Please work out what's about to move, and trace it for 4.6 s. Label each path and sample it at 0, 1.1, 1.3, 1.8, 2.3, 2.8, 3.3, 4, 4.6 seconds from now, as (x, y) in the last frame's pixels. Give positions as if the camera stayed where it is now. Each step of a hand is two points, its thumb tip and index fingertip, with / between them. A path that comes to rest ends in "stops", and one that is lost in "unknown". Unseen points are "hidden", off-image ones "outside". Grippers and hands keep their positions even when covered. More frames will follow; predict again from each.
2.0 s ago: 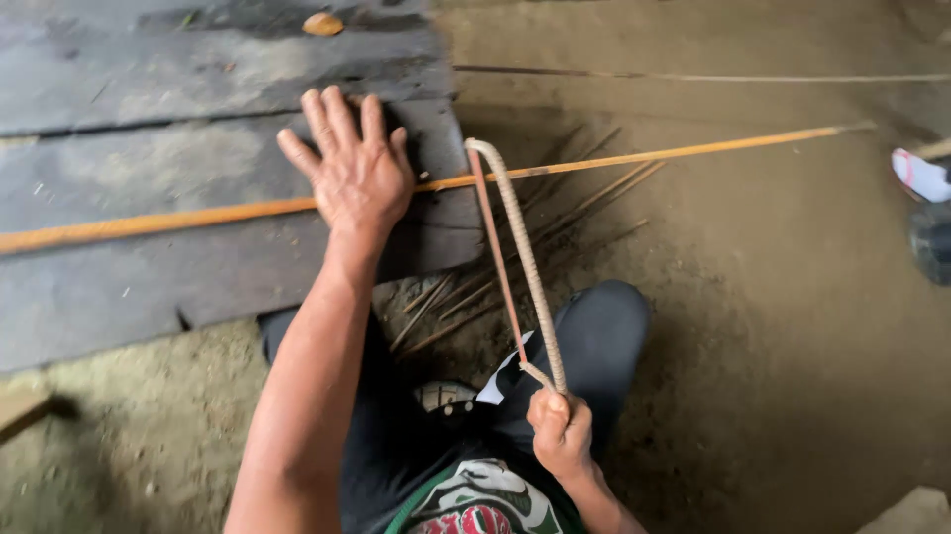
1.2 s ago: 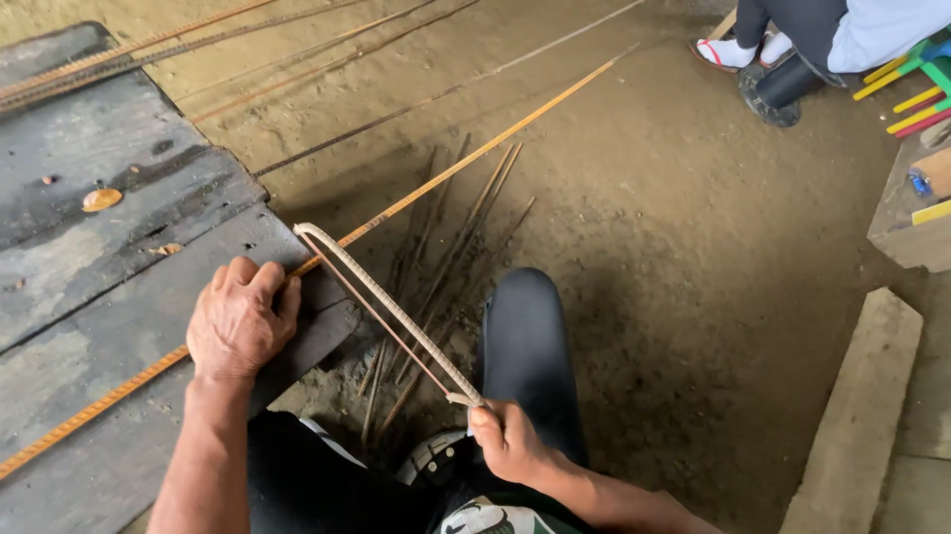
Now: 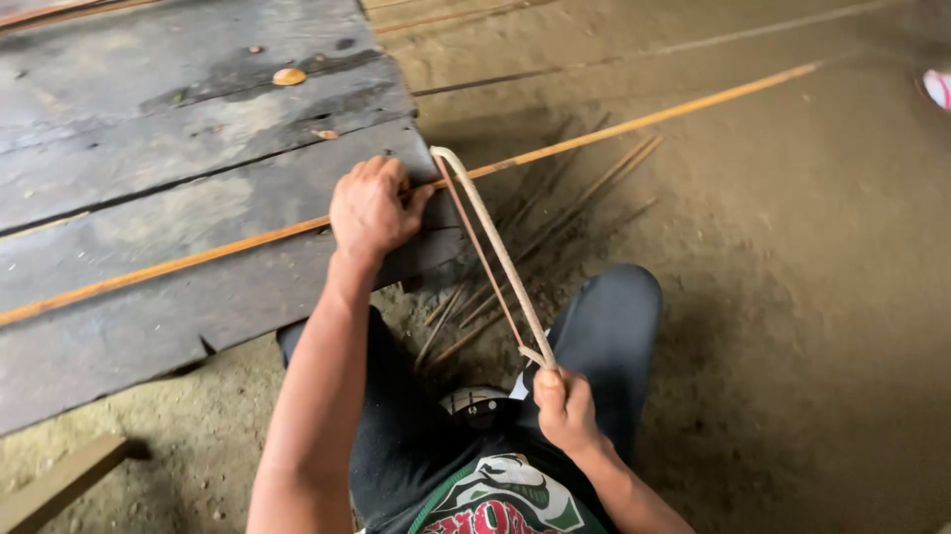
hacksaw with bent rebar frame: (502, 260) (476, 183) (446, 125) (486, 196) (511, 258) (456, 134) (449, 106) (448, 107) (462, 121)
right hand: (543, 376)/(541, 394) (487, 239)/(471, 267) (483, 231)/(472, 255) (515, 310)/(495, 294) (534, 373)/(532, 392) (488, 250)/(469, 256) (488, 222)/(476, 256) (487, 228)/(466, 249) (496, 236)/(478, 269)

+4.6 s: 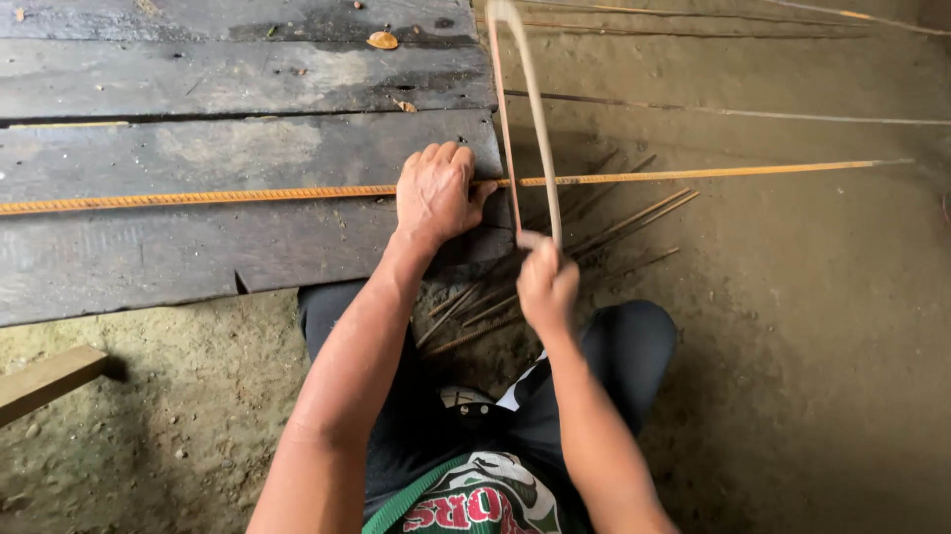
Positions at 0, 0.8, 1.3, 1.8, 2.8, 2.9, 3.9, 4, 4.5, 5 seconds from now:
hacksaw with bent rebar frame: (541, 131) (541, 131) (545, 219) (551, 266) (528, 120) (533, 138) (556, 258) (540, 189) (557, 272) (540, 170)
right hand: (544, 250)/(516, 278) (545, 251)/(518, 272) (550, 338)/(533, 362) (565, 379)/(541, 398) (545, 240)/(514, 248) (547, 262)/(516, 270) (565, 370)/(553, 400) (548, 311)/(525, 335) (569, 391)/(550, 424) (550, 290)/(520, 316)

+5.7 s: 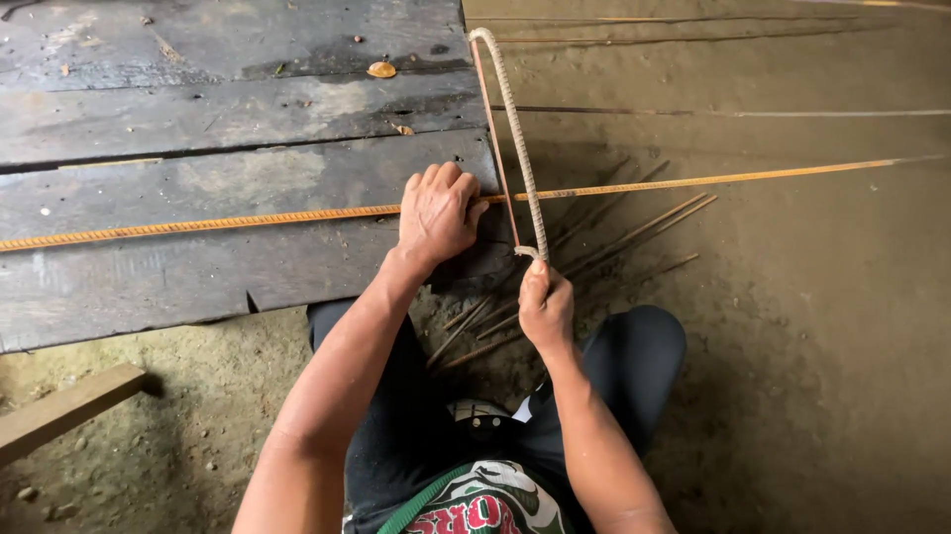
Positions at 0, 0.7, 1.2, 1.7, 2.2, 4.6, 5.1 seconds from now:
hacksaw with bent rebar frame: (520, 145) (521, 142) (527, 134) (539, 123) (577, 102) (561, 131) (578, 249)
long orange rebar rod: (493, 199) (469, 199) (445, 200) (434, 188) (295, 194) (483, 191) (481, 191)
left hand: (484, 210)/(469, 198) (399, 210)/(392, 206) (397, 208)/(383, 209) (397, 204)/(377, 207) (392, 196)/(407, 180) (422, 147)/(415, 122) (432, 145)/(424, 132)
right hand: (538, 264)/(520, 301) (542, 264)/(528, 296) (548, 253)/(543, 287) (570, 263)/(570, 269) (619, 238)/(602, 291) (574, 266)/(557, 246) (586, 371)/(589, 405)

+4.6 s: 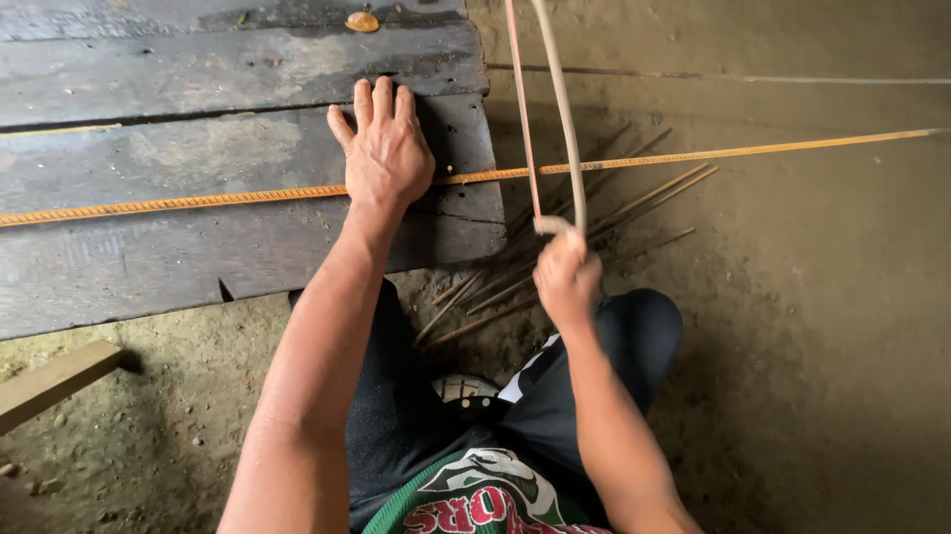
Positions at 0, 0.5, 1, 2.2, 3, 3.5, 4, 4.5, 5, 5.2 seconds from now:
hacksaw with bent rebar frame: (565, 111) (578, 242) (550, 119) (573, 201) (584, 229) (561, 90) (565, 109) (582, 270) (544, 116) (564, 129)
long orange rebar rod: (478, 177) (476, 178) (480, 189) (497, 179) (497, 180) (496, 179) (496, 176) (497, 176) (497, 184) (497, 186)
left hand: (411, 126)/(404, 97) (423, 127)/(413, 110) (498, 196)/(467, 124) (482, 164)/(463, 109) (483, 164)/(467, 109) (479, 166)/(463, 114) (479, 165)/(464, 114) (484, 163)/(465, 107) (477, 173)/(463, 120) (477, 175)/(463, 125)
right hand: (573, 258)/(555, 236) (581, 371)/(584, 405) (556, 238)/(534, 269) (571, 328)/(575, 336) (577, 372)/(584, 364) (574, 211)/(554, 259) (576, 246)/(558, 274) (580, 403)/(582, 408) (545, 258)/(530, 286) (563, 249)/(555, 249)

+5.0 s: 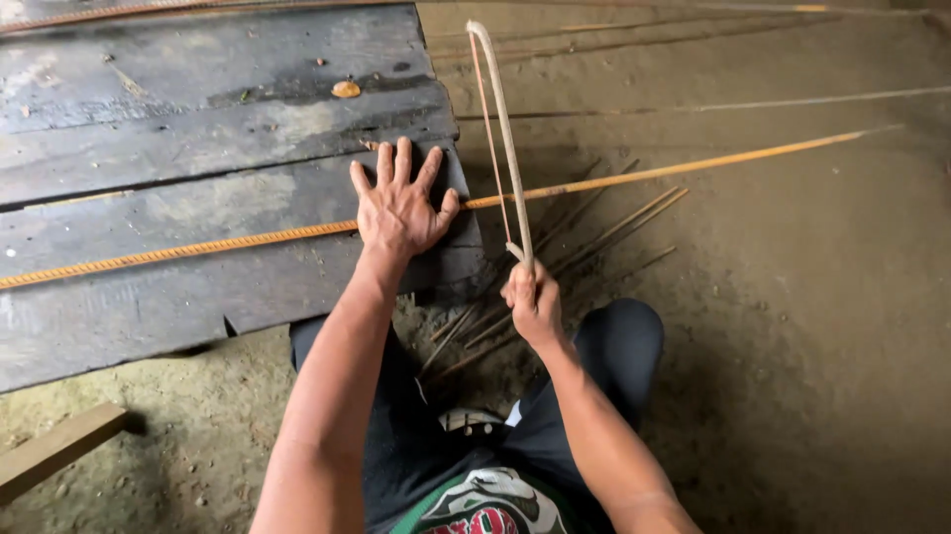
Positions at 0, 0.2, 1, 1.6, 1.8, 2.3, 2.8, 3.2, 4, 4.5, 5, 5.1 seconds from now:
hacksaw with bent rebar frame: (508, 142) (525, 149) (540, 277) (553, 268) (509, 142) (527, 223) (504, 130) (539, 257) (544, 268) (510, 163) (504, 148) (505, 152)
left hand: (453, 195)/(438, 152) (453, 198)/(438, 156) (451, 195)/(436, 153) (446, 197)/(436, 153) (443, 199)/(434, 155) (441, 196)/(430, 148) (439, 195)/(427, 148) (439, 195)/(425, 149) (434, 200)/(427, 151) stops
right hand: (523, 268)/(513, 297) (537, 255)/(531, 257) (566, 388)/(545, 388) (589, 376)/(562, 378) (544, 249)/(521, 268) (541, 338)/(538, 327) (532, 231)/(507, 248) (560, 371)/(544, 379) (568, 389)/(551, 390) (536, 272)/(513, 289) (525, 265)/(504, 279) (526, 256)/(505, 270)

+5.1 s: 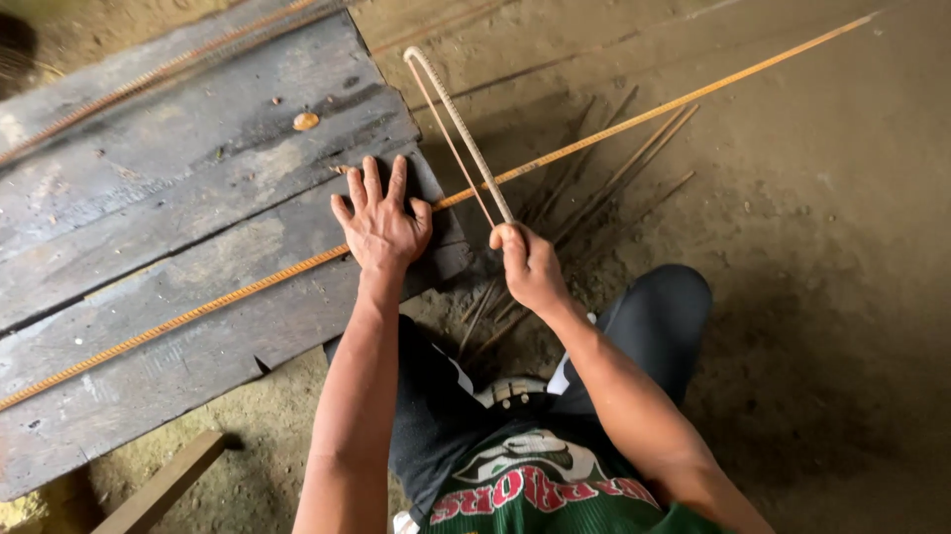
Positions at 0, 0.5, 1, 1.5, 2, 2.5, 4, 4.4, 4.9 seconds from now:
hacksaw with bent rebar frame: (468, 139) (469, 140) (538, 264) (484, 167) (469, 111) (532, 221) (524, 199) (494, 163) (450, 112)
right hand: (514, 236)/(499, 253) (516, 241)/(503, 257) (585, 369)/(569, 380) (530, 276)/(519, 290) (517, 235)/(503, 246) (564, 327)/(557, 321) (560, 314)/(557, 307) (535, 284)/(535, 282) (494, 178)/(483, 207)

